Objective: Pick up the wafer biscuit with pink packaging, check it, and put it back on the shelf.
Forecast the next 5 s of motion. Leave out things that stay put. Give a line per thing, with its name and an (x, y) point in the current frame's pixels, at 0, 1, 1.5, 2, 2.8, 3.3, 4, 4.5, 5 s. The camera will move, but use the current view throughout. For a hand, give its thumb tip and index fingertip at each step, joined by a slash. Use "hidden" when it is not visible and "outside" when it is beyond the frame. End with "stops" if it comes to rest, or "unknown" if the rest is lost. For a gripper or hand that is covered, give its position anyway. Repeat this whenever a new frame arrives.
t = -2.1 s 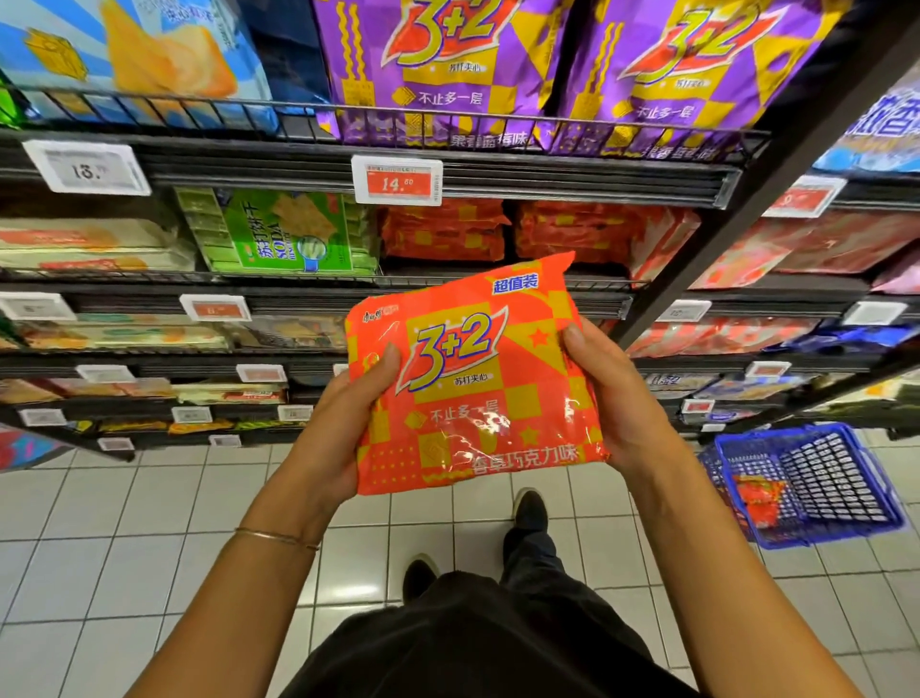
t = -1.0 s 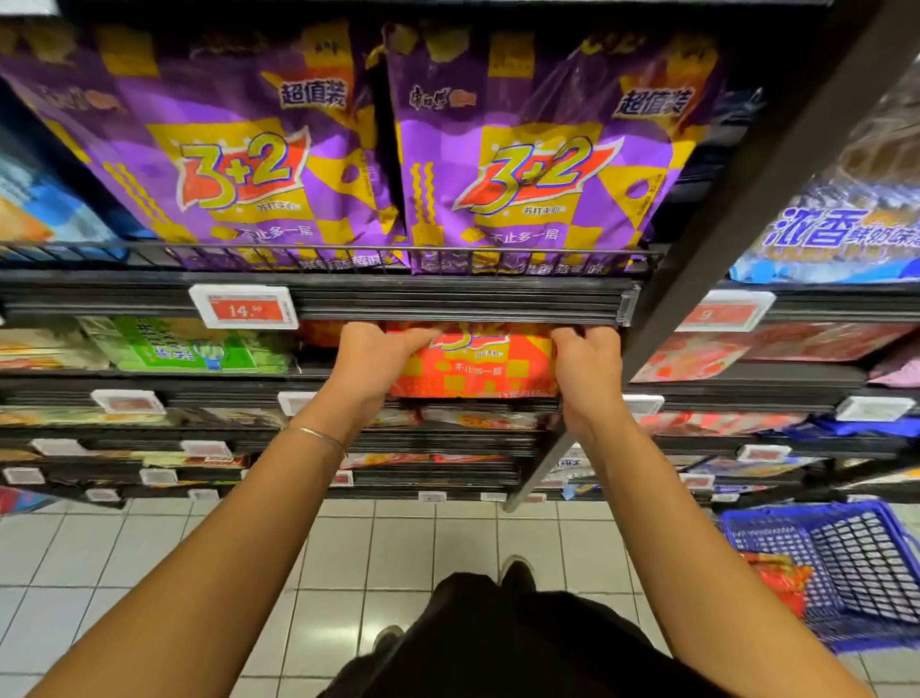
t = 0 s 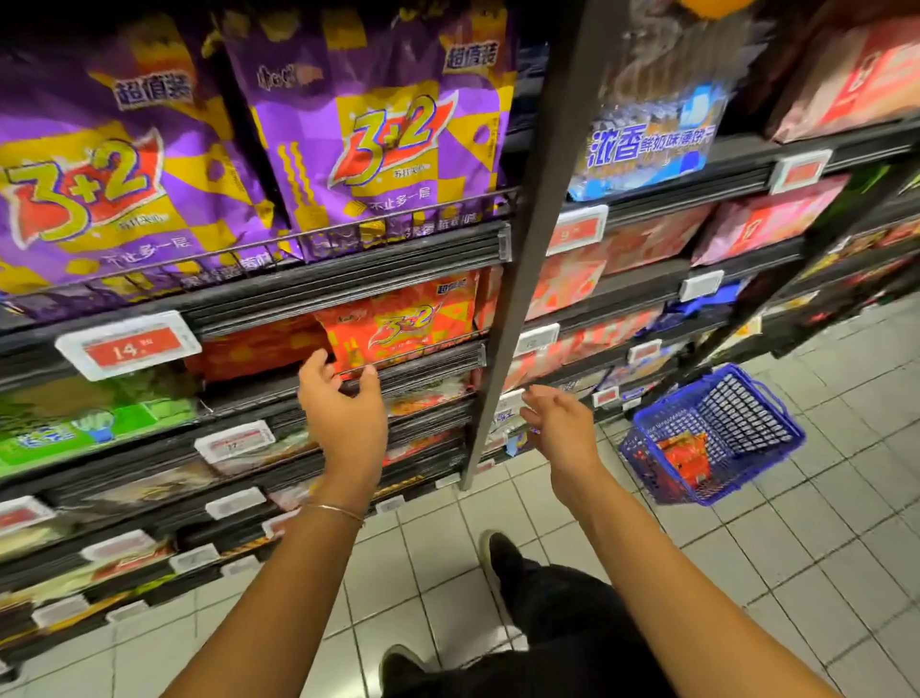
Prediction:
pink strawberry wafer pack: (563, 282) (563, 282) (567, 276) (555, 280) (606, 282) (639, 321) (624, 379) (632, 388) (651, 378)
left hand: (373, 368)/(330, 356) (568, 224)/(502, 272) (596, 222)/(518, 255) (583, 246)/(545, 260) (641, 261)/(615, 268) (606, 326)/(586, 340) (612, 358)/(609, 357) (645, 365)/(601, 371) (666, 394)/(604, 372)
right hand: (530, 397)/(521, 395) (614, 252)/(609, 250) (592, 282)/(604, 264) (586, 271)/(606, 258) (650, 303)/(665, 252) (716, 298)/(696, 263) (701, 320)/(644, 321) (714, 325)/(650, 330) (744, 321)/(679, 335)

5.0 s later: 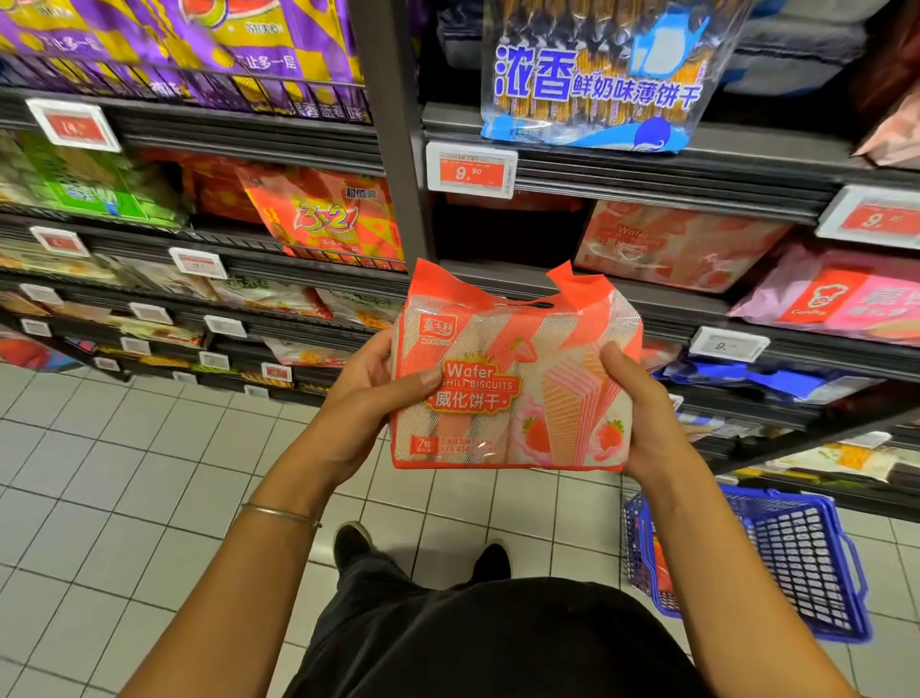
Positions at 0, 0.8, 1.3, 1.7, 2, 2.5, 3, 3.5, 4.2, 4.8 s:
pink strawberry wafer pack: (513, 381) (507, 374) (500, 367) (491, 382) (487, 378) (518, 345) (469, 333) (533, 335) (496, 368) (499, 369)
left hand: (439, 376)/(435, 336) (440, 367)/(438, 327) (421, 331)/(445, 342) (399, 321)/(443, 363) (419, 355)/(435, 362) (389, 303)/(430, 308) (454, 363)/(480, 353) (437, 346)/(415, 332) (422, 347)/(411, 319) (426, 353)/(421, 334)
right hand: (597, 354)/(557, 348) (584, 338)/(556, 335) (592, 326)/(547, 333) (583, 325)/(532, 353) (567, 372)/(544, 362) (594, 356)/(555, 350) (540, 354)/(539, 328) (611, 321)/(531, 335) (556, 364)/(541, 350) (567, 357)/(551, 342)

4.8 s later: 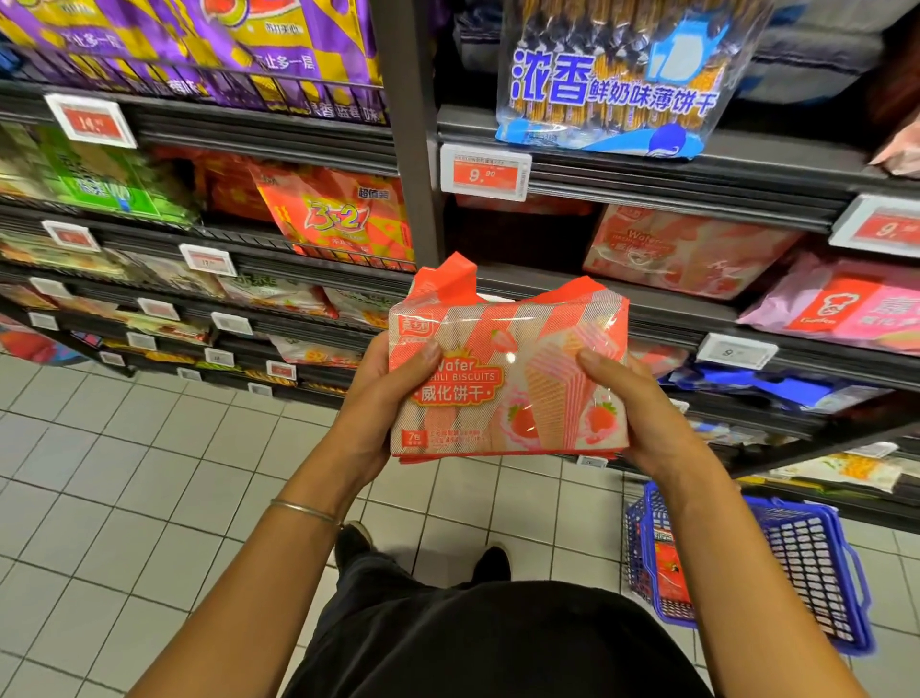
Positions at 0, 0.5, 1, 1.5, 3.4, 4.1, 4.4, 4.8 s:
pink strawberry wafer pack: (507, 371) (502, 380) (513, 379) (522, 363) (515, 346) (510, 355) (509, 363) (522, 347)
left hand: (437, 354)/(430, 335) (432, 353)/(423, 332) (434, 364)/(429, 332) (403, 345)/(457, 351) (438, 341)/(460, 345) (447, 415)/(428, 336) (446, 390)/(423, 327) (435, 345)/(472, 370)
right hand: (577, 360)/(560, 345) (574, 378)/(555, 350) (589, 385)/(574, 346) (610, 362)/(577, 354) (629, 312)/(562, 317) (571, 413)/(584, 320) (577, 391)/(577, 323) (626, 301)/(556, 310)

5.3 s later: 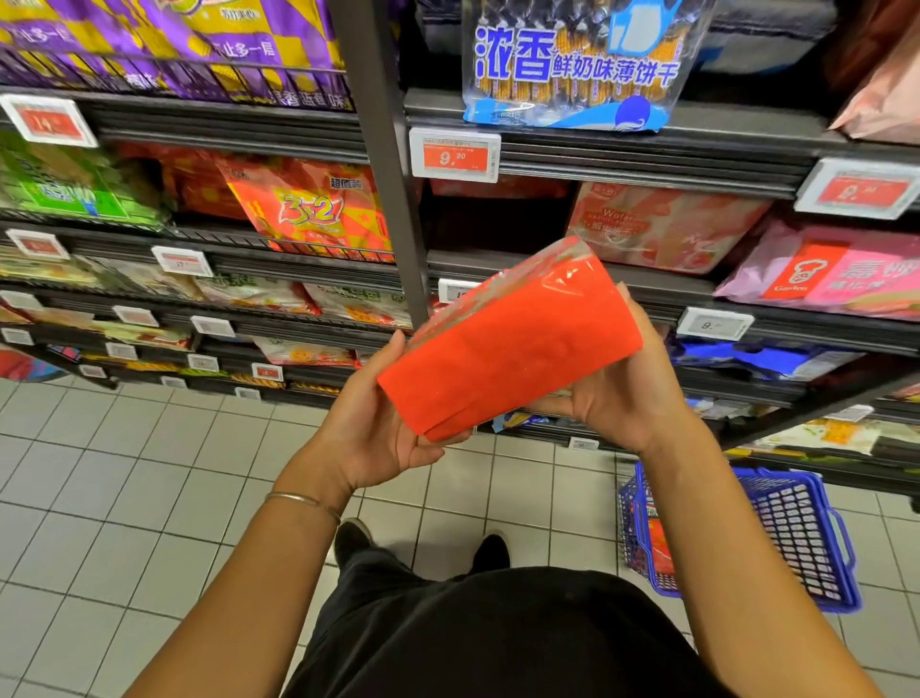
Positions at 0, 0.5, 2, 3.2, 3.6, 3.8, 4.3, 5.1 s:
pink strawberry wafer pack: (509, 343) (499, 337) (502, 346) (516, 325) (528, 313) (536, 305) (518, 325) (488, 344)
left hand: (411, 332)/(466, 369) (414, 380)/(425, 330) (427, 352)/(439, 354) (413, 320)/(441, 328) (432, 313)/(458, 290) (452, 307)/(480, 302) (409, 295)/(453, 326) (406, 327)/(442, 328)
right hand: (609, 285)/(539, 305) (602, 335)/(553, 324) (574, 315)/(547, 326) (603, 319)/(570, 312) unknown

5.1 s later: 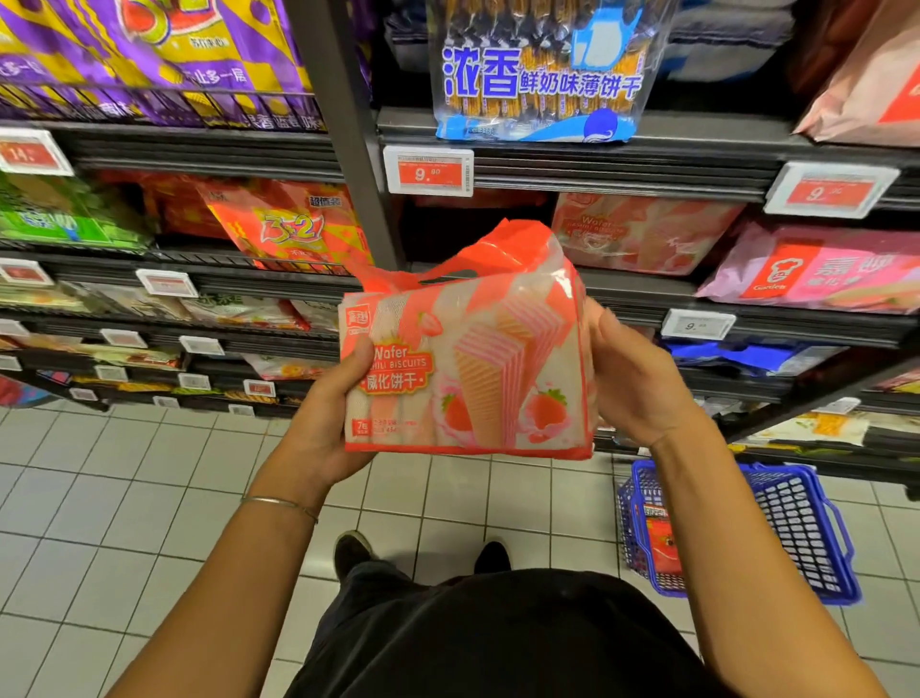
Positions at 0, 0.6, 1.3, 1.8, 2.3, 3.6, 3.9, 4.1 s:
pink strawberry wafer pack: (469, 357) (516, 358) (527, 361) (545, 276) (508, 247) (476, 235) stops
pink strawberry wafer pack: (644, 232) (644, 232) (644, 232) (644, 232) (644, 232) (644, 232) (646, 214) (667, 213)
left hand: (385, 344)/(425, 342) (421, 363)/(487, 398) (461, 342)/(450, 332) (464, 260)/(470, 253) (440, 237)/(450, 233) (468, 240)/(462, 231) (554, 247)/(555, 248) (591, 222)/(585, 234)
right hand: (584, 311)/(535, 305) (593, 274)/(561, 275) (594, 331)/(566, 330) (586, 255)/(626, 237) (520, 249)/(568, 230) (629, 241)/(640, 244) (681, 249)/(699, 245) (683, 246)/(701, 248)

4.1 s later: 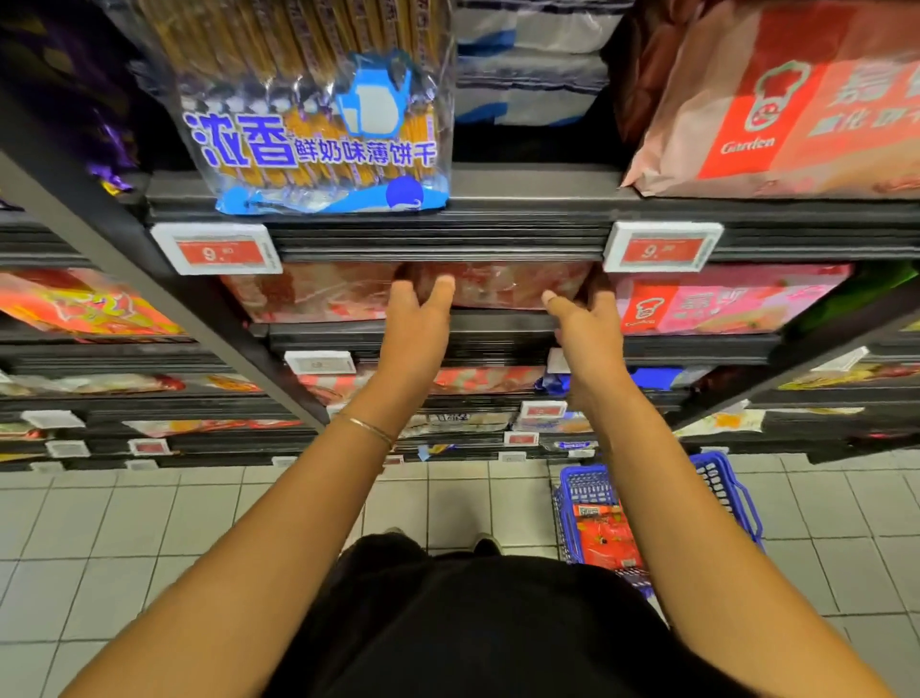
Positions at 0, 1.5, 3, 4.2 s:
pink strawberry wafer pack: (496, 285) (531, 354) outside outside
left hand: (442, 278)/(439, 291) (437, 330)/(433, 329) outside outside
right hand: (545, 294)/(567, 290) (576, 338)/(589, 309) outside/(419, 695) outside

